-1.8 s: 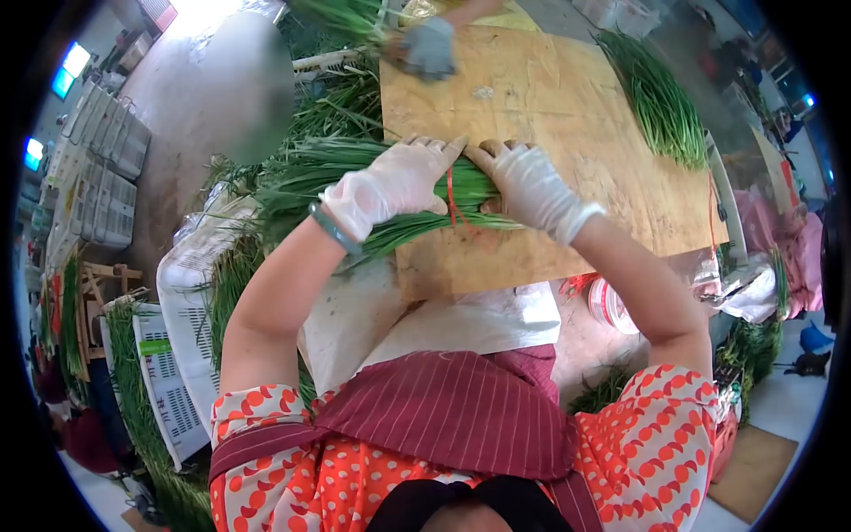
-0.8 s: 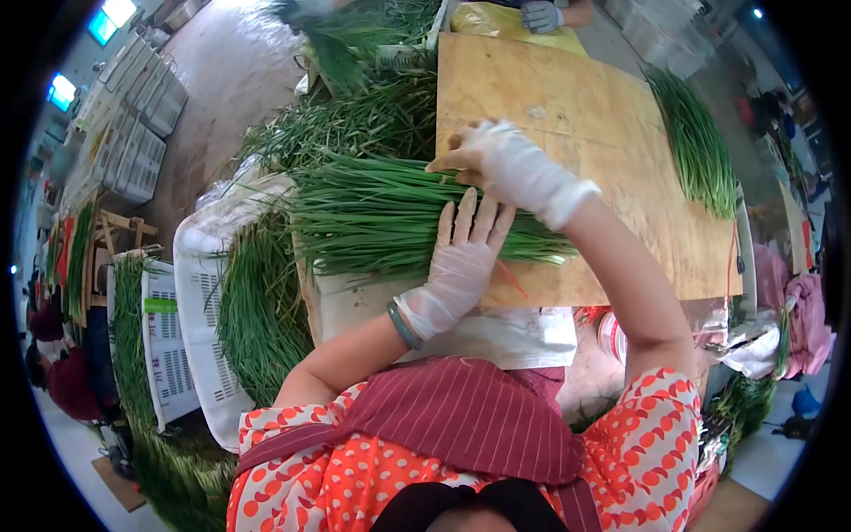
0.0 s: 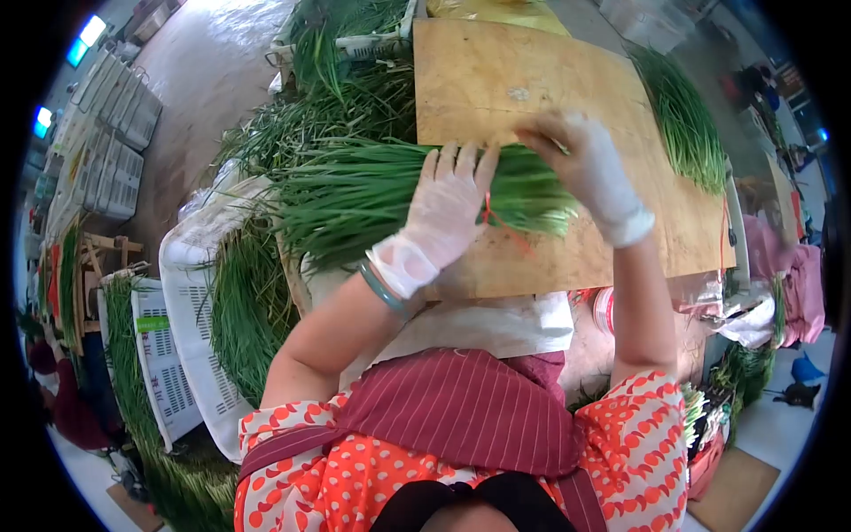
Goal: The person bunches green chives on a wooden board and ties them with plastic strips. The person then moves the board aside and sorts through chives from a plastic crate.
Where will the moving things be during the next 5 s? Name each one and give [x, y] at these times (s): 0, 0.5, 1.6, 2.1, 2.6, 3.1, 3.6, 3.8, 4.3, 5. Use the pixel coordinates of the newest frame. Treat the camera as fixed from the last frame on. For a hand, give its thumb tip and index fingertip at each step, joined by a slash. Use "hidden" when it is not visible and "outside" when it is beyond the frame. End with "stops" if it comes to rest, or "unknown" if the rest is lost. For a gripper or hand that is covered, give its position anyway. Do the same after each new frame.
chive bundle tied with red strip: [412, 193] [414, 182] [439, 177] [445, 179] [416, 183] [404, 187] [416, 176] [435, 162] [505, 174] [489, 205]
left hand: [484, 214]/[491, 143] [480, 198]/[490, 123] [498, 175]/[518, 131] [505, 173]/[523, 135] [456, 188]/[482, 145] [437, 181]/[480, 165] [448, 185]/[478, 167] [465, 208]/[484, 174] [512, 153]/[509, 107] [519, 201]/[530, 147]
right hand: [529, 138]/[519, 126] [510, 193]/[497, 176] [529, 223]/[527, 243] [541, 226]/[538, 250] [463, 189]/[448, 177] [387, 178]/[372, 145] [387, 169]/[385, 167] [382, 169]/[362, 153] [523, 277]/[511, 260] [625, 164]/[623, 145]

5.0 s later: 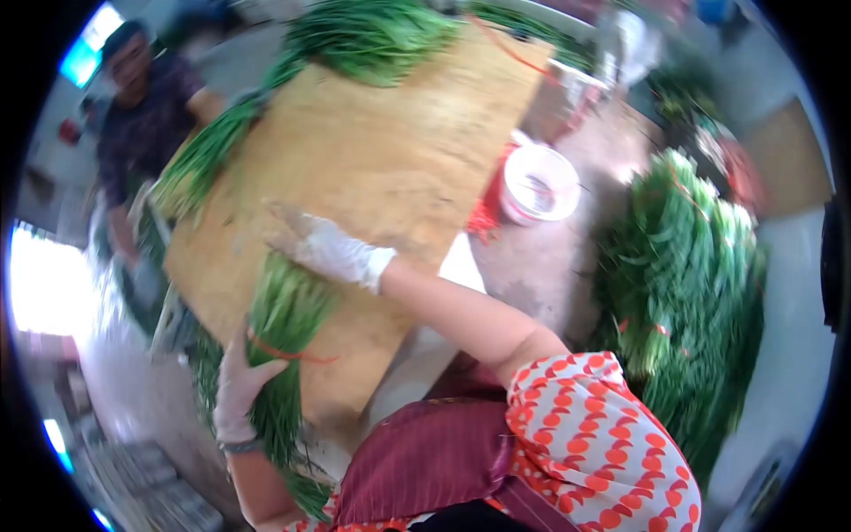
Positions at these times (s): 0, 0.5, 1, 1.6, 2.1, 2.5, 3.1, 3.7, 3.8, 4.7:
chive bundle tied with red strip: [279, 379] [347, 357] [673, 265] [782, 334] [761, 312] hidden hidden hidden hidden hidden
large bunch of green chives: [372, 37] [372, 37] [372, 37] [372, 37] [372, 37] [372, 37] [372, 37] [372, 37] [372, 37] [345, 65]
red plastic strip: [512, 51] [512, 51] [512, 51] [512, 51] [512, 51] [499, 42] [404, 154] stops
left hand: [279, 364]/[249, 315] [355, 335]/[347, 296] [548, 262]/[534, 199] [281, 250]/[273, 222] [297, 331]/[283, 307] [267, 355]/[255, 336] [293, 263]/[284, 238] [307, 77]/[311, 106] [318, 57]/[317, 90] [337, 54]/[335, 62]
right hand: [275, 248]/[276, 214] [374, 367]/[362, 329] [691, 233]/[664, 200] [785, 358]/[778, 351] [587, 132]/[584, 125] [526, 66]/[531, 64] [426, 177]/[418, 194] outside outside [368, 44]/[379, 52]

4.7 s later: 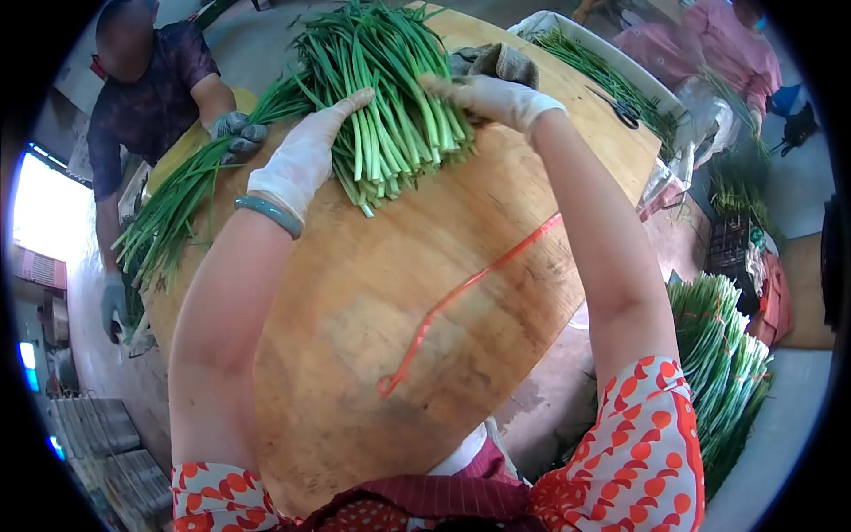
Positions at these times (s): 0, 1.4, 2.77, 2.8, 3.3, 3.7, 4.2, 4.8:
large bunch of green chives: [386, 93] [344, 115] [219, 419] [220, 418] [218, 419] [202, 426] [195, 427] [198, 452]
left hand: [371, 92]/[369, 98] [327, 117]/[338, 118] [213, 467]/[184, 431] [213, 467]/[183, 431] [195, 441]/[198, 411] [197, 449]/[207, 423] [192, 453]/[206, 426] [198, 473]/[211, 447]
right hand: [425, 86]/[438, 93] [338, 108]/[347, 122] [290, 459]/[294, 411] [294, 454]/[300, 413] [211, 449]/[240, 432] [213, 460]/[220, 424] [198, 461]/[217, 436] [204, 486]/[208, 454]

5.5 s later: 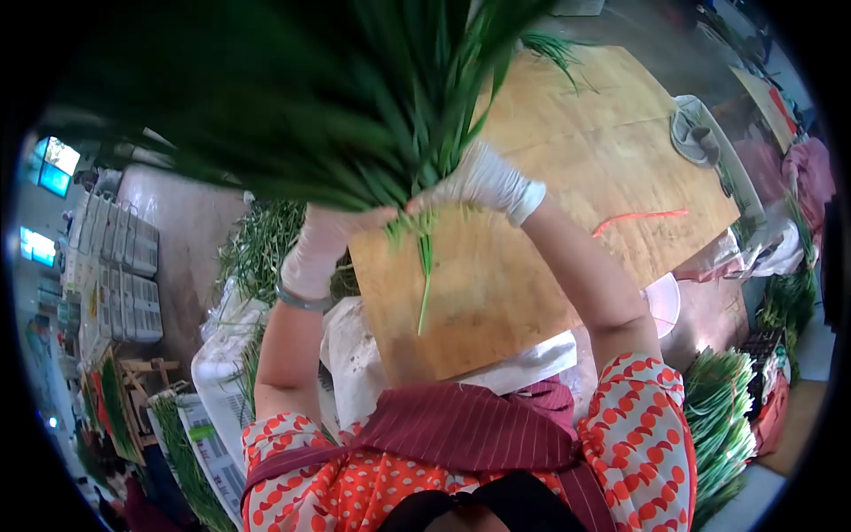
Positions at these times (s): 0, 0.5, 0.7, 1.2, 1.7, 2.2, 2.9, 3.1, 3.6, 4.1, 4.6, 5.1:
large bunch of green chives: [392, 126] [383, 102] [410, 112] [449, 162] [621, 79] [619, 169] [616, 177] stops
left hand: [393, 203]/[380, 160] [398, 150]/[383, 103] [406, 115]/[416, 111] [456, 173]/[456, 173] [690, 53]/[701, 81] [643, 186]/[625, 190] [625, 179]/[586, 183] [609, 189]/[582, 180] [442, 258]/[416, 250] [440, 213]/[438, 217] [422, 226]/[404, 218] [385, 237]/[382, 223]
right hand: [411, 213]/[401, 136] [414, 178]/[404, 99] [435, 145]/[424, 134] [468, 189]/[456, 197] [686, 74]/[649, 75] [661, 205]/[647, 206] [668, 197]/[667, 201] [666, 191]/[670, 194] [506, 233]/[503, 222] [688, 224]/[694, 224] [678, 238]/[676, 247] [691, 238]/[693, 243]

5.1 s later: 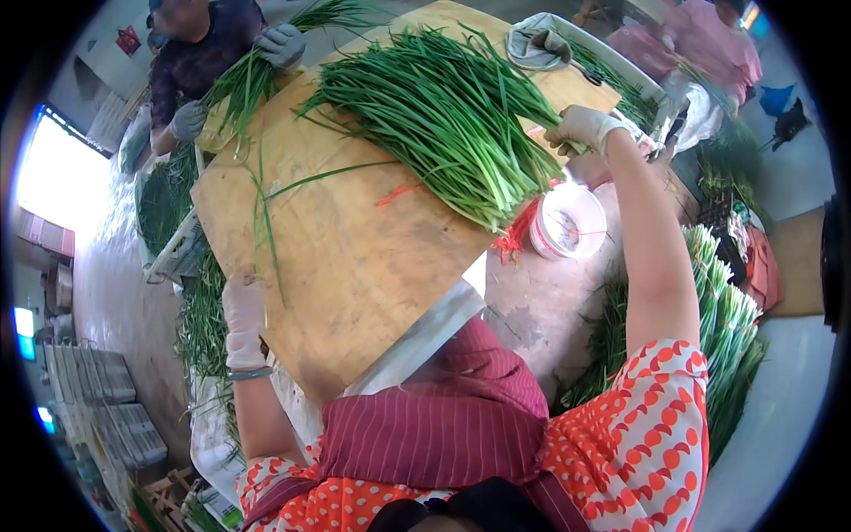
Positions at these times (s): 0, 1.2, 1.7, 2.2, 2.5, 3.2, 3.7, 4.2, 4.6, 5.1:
large bunch of green chives: [439, 122] [439, 122] [428, 124] [414, 127] [404, 130] [422, 151] stops
small handful of chives: [512, 86] [496, 57] outside [462, 13] [457, 22] [487, 62] stops
left hand: [257, 279]/[253, 268] [516, 118]/[513, 113] [519, 133]/[508, 130] unknown
right hand: [547, 142]/[554, 145] [534, 112]/[537, 113] [539, 0]/[542, 4] unknown

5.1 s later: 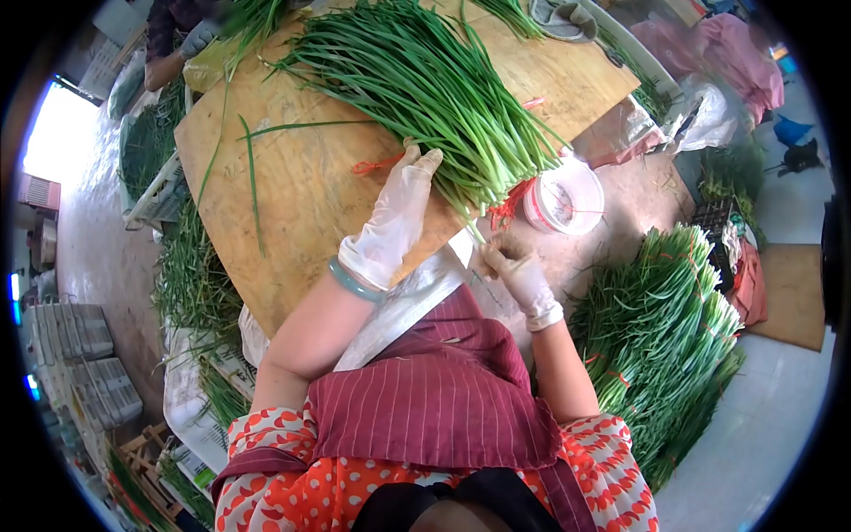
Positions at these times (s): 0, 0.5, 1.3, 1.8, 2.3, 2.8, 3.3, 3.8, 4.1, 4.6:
red plastic strip: [376, 166] [376, 166] [376, 166] [376, 166] [376, 166] [522, 100] [393, 115] [401, 108] [392, 113] [388, 117]
single chive stalk: [461, 213] [614, 254] hidden hidden hidden hidden hidden hidden hidden hidden
left hand: [438, 154]/[418, 141] [428, 143]/[425, 132] [427, 146]/[425, 131] [455, 137]/[433, 123] [471, 171]/[422, 139] [450, 200]/[456, 179] [403, 130]/[390, 117] [405, 113]/[401, 108] [401, 109]/[403, 106] [390, 111]/[392, 108]
right hand: [485, 248]/[483, 258] [737, 364]/[732, 346] [552, 140]/[543, 153] [526, 231]/[522, 236] [288, 115]/[279, 103] [361, 166]/[367, 164] [403, 106]/[396, 105] [433, 83]/[422, 76] [541, 104]/[536, 94] [548, 90]/[542, 82]

